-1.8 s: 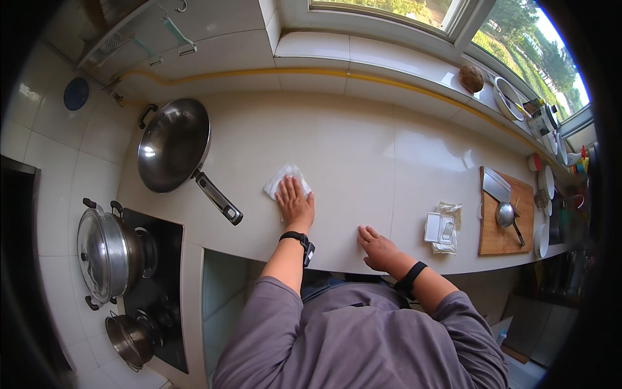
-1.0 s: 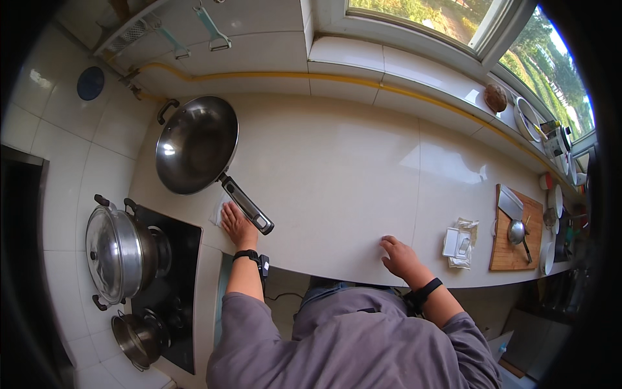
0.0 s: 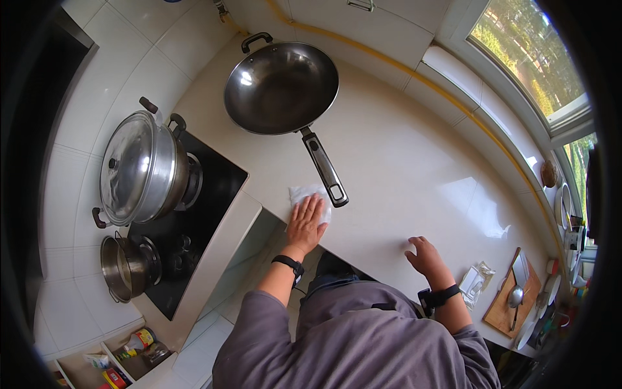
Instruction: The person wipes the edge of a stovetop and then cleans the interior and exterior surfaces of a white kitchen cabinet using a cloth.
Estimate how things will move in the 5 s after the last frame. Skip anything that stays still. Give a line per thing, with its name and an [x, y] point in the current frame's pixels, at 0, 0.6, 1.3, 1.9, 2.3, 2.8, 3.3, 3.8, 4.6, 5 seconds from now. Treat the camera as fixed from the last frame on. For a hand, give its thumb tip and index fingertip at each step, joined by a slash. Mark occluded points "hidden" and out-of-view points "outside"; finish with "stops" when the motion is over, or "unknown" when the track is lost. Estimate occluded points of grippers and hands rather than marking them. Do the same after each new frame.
white cleaning wipe: [308, 198] [259, 165] [234, 211] [235, 223] [237, 222] [233, 240] [249, 250] [248, 231] [244, 237] [251, 235]
left hand: [322, 221]/[317, 197] [288, 183]/[271, 165] [253, 227]/[234, 214] [253, 246]/[235, 231] [257, 240]/[241, 223] [233, 248]/[232, 240] [244, 240]/[246, 235] [241, 250]/[243, 235] [236, 258]/[239, 241] [234, 255]/[242, 236]
right hand: [406, 253]/[409, 241] [383, 246]/[382, 231] [377, 242]/[375, 227] [362, 239]/[358, 224] [351, 245]/[347, 230] [303, 256]/[298, 242] [251, 251]/[255, 236] [252, 233]/[255, 228] [246, 240]/[252, 241] [248, 233]/[255, 236]

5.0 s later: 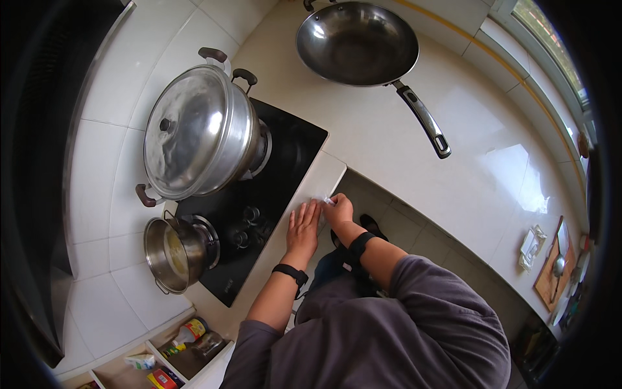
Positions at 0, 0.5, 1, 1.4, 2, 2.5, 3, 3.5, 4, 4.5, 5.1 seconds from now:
white cleaning wipe: [327, 202] [317, 209] [316, 212] [316, 212] [320, 197] [334, 209] [321, 214] [314, 212] [320, 201] [318, 177] [321, 178]
left hand: [309, 226]/[318, 204] [307, 231]/[317, 211] [310, 231]/[315, 215] [311, 232]/[316, 215] [313, 220]/[318, 200] [329, 227]/[333, 217] [317, 221]/[317, 217] [310, 218]/[310, 210] [319, 225]/[318, 204] [313, 201]/[317, 178] [314, 199]/[322, 178]
right hand: [322, 201]/[330, 204] [323, 208]/[327, 207] [323, 210]/[327, 209] [322, 210]/[326, 210] [325, 199]/[329, 199] [337, 213]/[344, 212] [323, 219]/[322, 216] [317, 212]/[313, 204] [328, 208]/[324, 203] [324, 180]/[323, 180] [327, 177]/[327, 176]

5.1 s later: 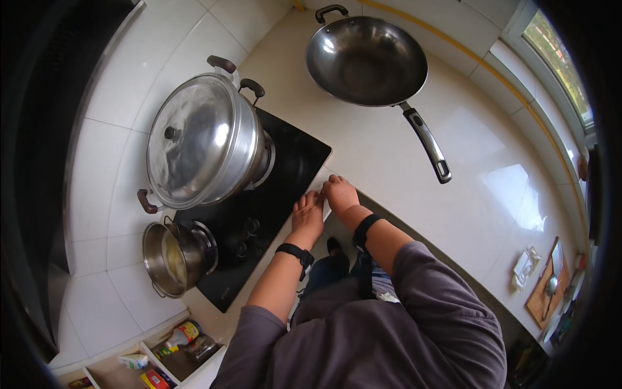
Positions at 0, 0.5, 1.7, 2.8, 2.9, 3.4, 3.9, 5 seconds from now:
white cleaning wipe: [322, 194] [317, 215] [313, 202] [343, 188] [344, 188] [342, 189] [343, 185] [342, 163]
left hand: [314, 213]/[323, 193] [311, 231]/[315, 213] [307, 223]/[313, 204] [333, 206]/[343, 185] [335, 204]/[343, 184] [336, 207]/[343, 193] [337, 201]/[343, 186] [307, 225]/[305, 204]
right hand: [328, 193]/[327, 191] [321, 215]/[320, 213] [318, 203]/[318, 201] [347, 188]/[349, 189] [347, 187]/[349, 188] [348, 191]/[350, 193] [347, 188]/[349, 190] [345, 163]/[345, 162]

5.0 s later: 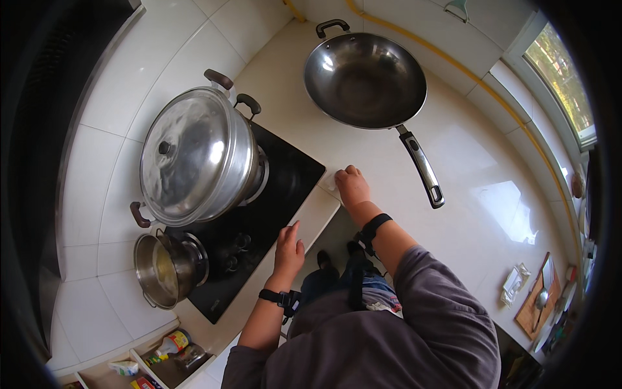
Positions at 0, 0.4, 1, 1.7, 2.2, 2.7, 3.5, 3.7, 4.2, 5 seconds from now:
white cleaning wipe: [336, 181] [317, 187] [330, 173] [332, 175] [334, 177] [339, 184] [328, 183] [330, 173] [314, 207] [280, 270]
left hand: [299, 242]/[298, 222] [294, 245]/[292, 225] [293, 247]/[288, 227] [289, 244]/[283, 223] [290, 247]/[285, 226] [286, 248]/[280, 228] [286, 249]/[279, 230] [285, 250]/[277, 231] [295, 250]/[286, 234] [268, 272]/[265, 265]
right hand: [339, 181]/[339, 180] [320, 196]/[318, 194] [333, 172]/[333, 171] [339, 168]/[340, 166] [337, 178]/[339, 176] [340, 185]/[341, 184] [332, 179]/[334, 179] [333, 175]/[334, 174] [313, 210]/[314, 208] [288, 262]/[287, 263]

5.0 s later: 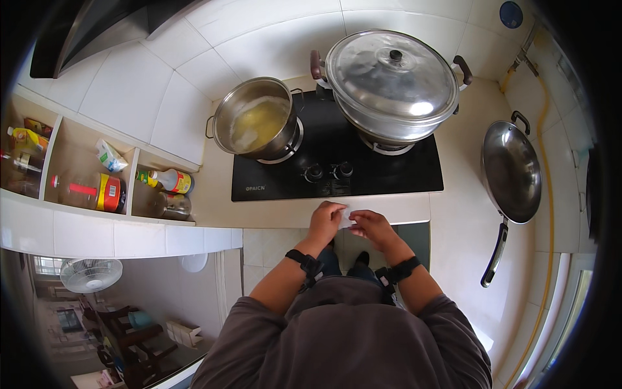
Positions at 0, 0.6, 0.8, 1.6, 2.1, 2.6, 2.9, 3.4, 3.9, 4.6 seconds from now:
white cleaning wipe: [345, 218] [284, 189] [302, 189] [294, 176] [305, 169] [306, 171] [317, 186] [317, 186] [317, 183] [285, 201]
left hand: [334, 211]/[337, 203] [294, 198]/[288, 188] [309, 202]/[305, 190] [300, 192]/[298, 176] [309, 189]/[312, 172] [308, 189]/[313, 174] [314, 200]/[320, 190] [317, 199]/[322, 189] [316, 189]/[318, 185] [283, 210]/[283, 202]
right hand: [358, 219]/[355, 219] [372, 239]/[379, 214] stops

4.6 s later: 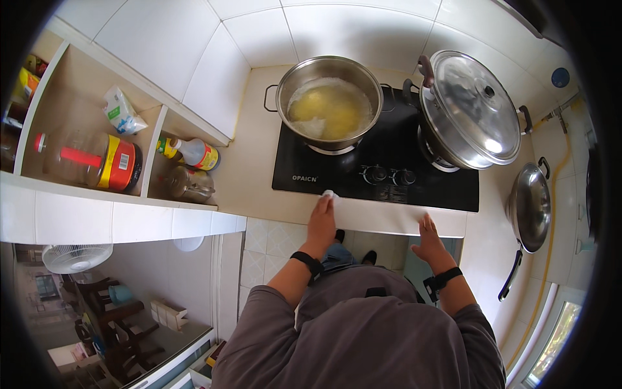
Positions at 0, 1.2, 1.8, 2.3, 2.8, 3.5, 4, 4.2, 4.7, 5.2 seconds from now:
white cleaning wipe: [329, 195] [282, 192] [292, 193] [287, 192] [299, 191] [317, 205] [330, 214] [279, 204] [301, 198] [343, 205]
left hand: [327, 205]/[326, 196] [285, 196]/[285, 191] [291, 196]/[292, 193] [291, 197]/[293, 193] [302, 197]/[304, 194] [318, 209]/[318, 210] [328, 219]/[329, 216] [285, 206]/[286, 206] [307, 203]/[307, 201] [338, 213]/[337, 209]

